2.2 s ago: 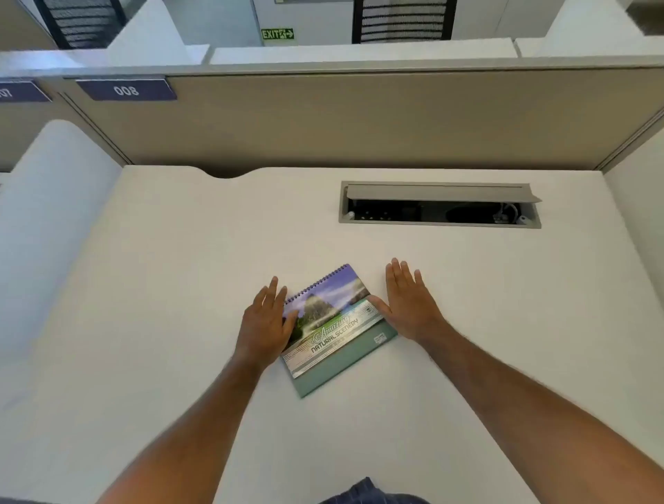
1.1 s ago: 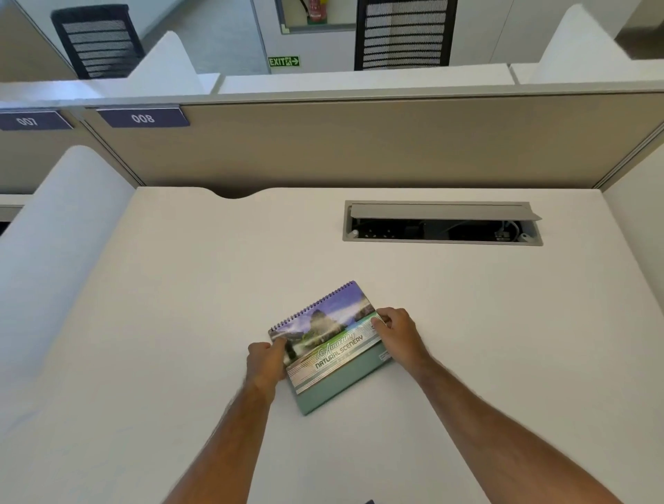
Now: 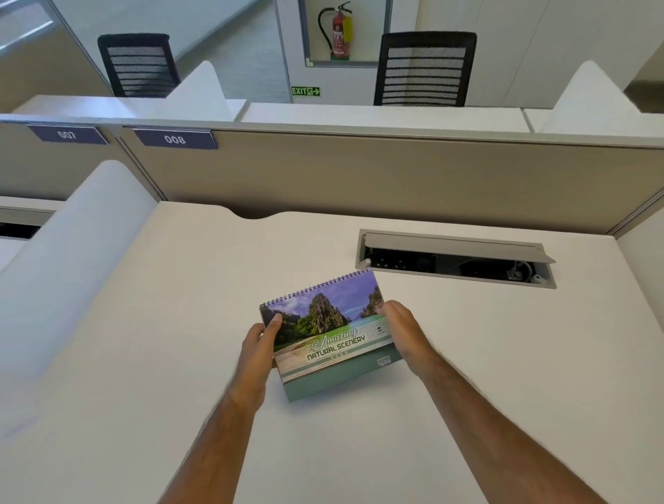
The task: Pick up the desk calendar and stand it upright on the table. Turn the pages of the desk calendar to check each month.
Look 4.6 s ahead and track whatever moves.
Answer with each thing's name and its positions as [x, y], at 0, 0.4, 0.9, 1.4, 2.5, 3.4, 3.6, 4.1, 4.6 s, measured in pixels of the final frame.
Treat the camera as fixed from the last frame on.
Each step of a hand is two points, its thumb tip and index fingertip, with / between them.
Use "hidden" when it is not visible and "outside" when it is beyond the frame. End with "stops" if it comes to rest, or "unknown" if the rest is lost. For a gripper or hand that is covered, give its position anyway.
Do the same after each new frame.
spiral-bound desk calendar: [329, 335] [312, 284] [289, 248] [275, 221] [276, 224] [275, 225] [276, 227] [274, 221] [274, 216]
left hand: [277, 317]/[283, 328] [265, 277]/[265, 278] [261, 248]/[246, 236] [255, 227]/[236, 214] [251, 253]/[231, 244] [240, 245]/[238, 247] [236, 246]/[235, 250] [210, 223]/[228, 223] [200, 195]/[216, 196]
right hand: [382, 309]/[374, 319] [360, 278]/[350, 266] [325, 247]/[329, 234] [309, 233]/[314, 219] [317, 236]/[312, 217] [321, 222]/[311, 216] [326, 217]/[314, 216] [330, 207]/[313, 215] [328, 205]/[313, 213]

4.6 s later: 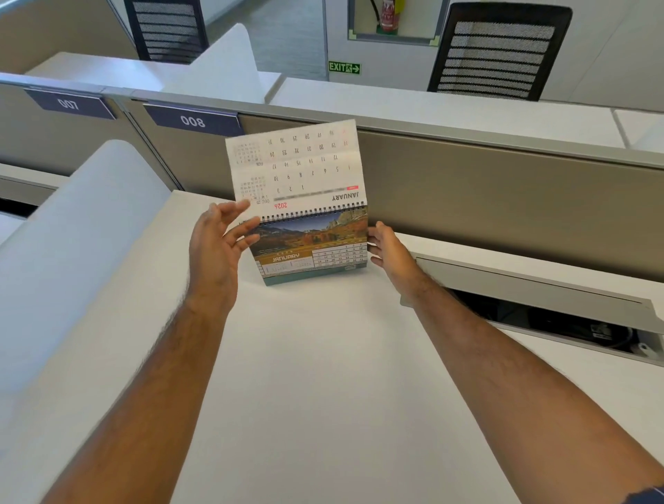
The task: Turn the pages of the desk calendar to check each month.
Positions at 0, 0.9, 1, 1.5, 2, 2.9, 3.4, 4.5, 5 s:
left hand: [216, 208]/[236, 208] [271, 267]/[269, 260] [270, 268]/[261, 264] [249, 267]/[267, 268] [227, 218]/[252, 210] [271, 267]/[267, 248] [277, 274]/[265, 254] [203, 241]/[258, 237] [214, 206]/[252, 202]

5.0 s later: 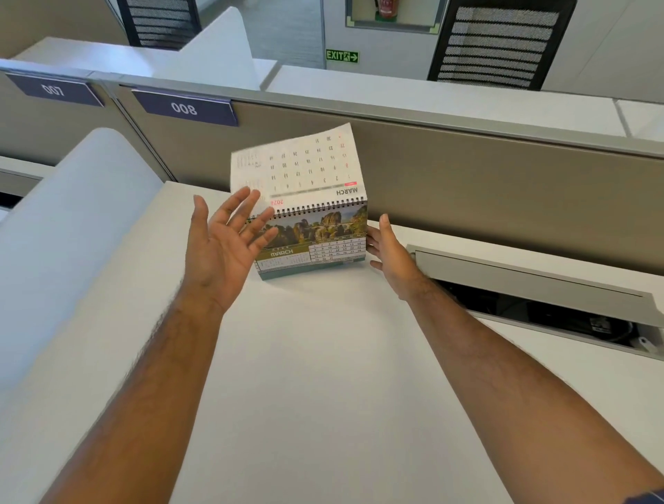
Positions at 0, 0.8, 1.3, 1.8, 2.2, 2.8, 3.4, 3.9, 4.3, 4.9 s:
left hand: [205, 197]/[246, 193] [261, 263]/[250, 253] [250, 263]/[251, 267] [245, 262]/[247, 265] [222, 251]/[257, 246] [229, 201]/[254, 199] [263, 262]/[252, 252] [255, 261]/[250, 255] [262, 264]/[257, 269] [255, 264]/[252, 271]

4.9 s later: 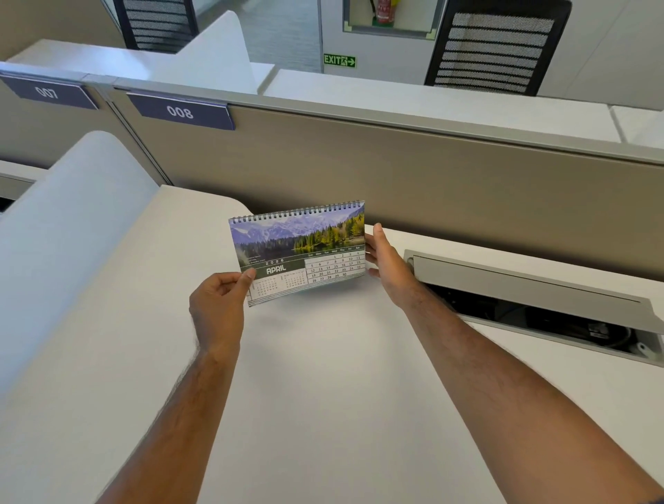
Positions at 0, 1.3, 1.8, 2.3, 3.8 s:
left hand: [251, 270]/[248, 277] [215, 225]/[235, 222] [265, 269]/[245, 258] [245, 274]/[249, 277] [242, 243]/[253, 238]

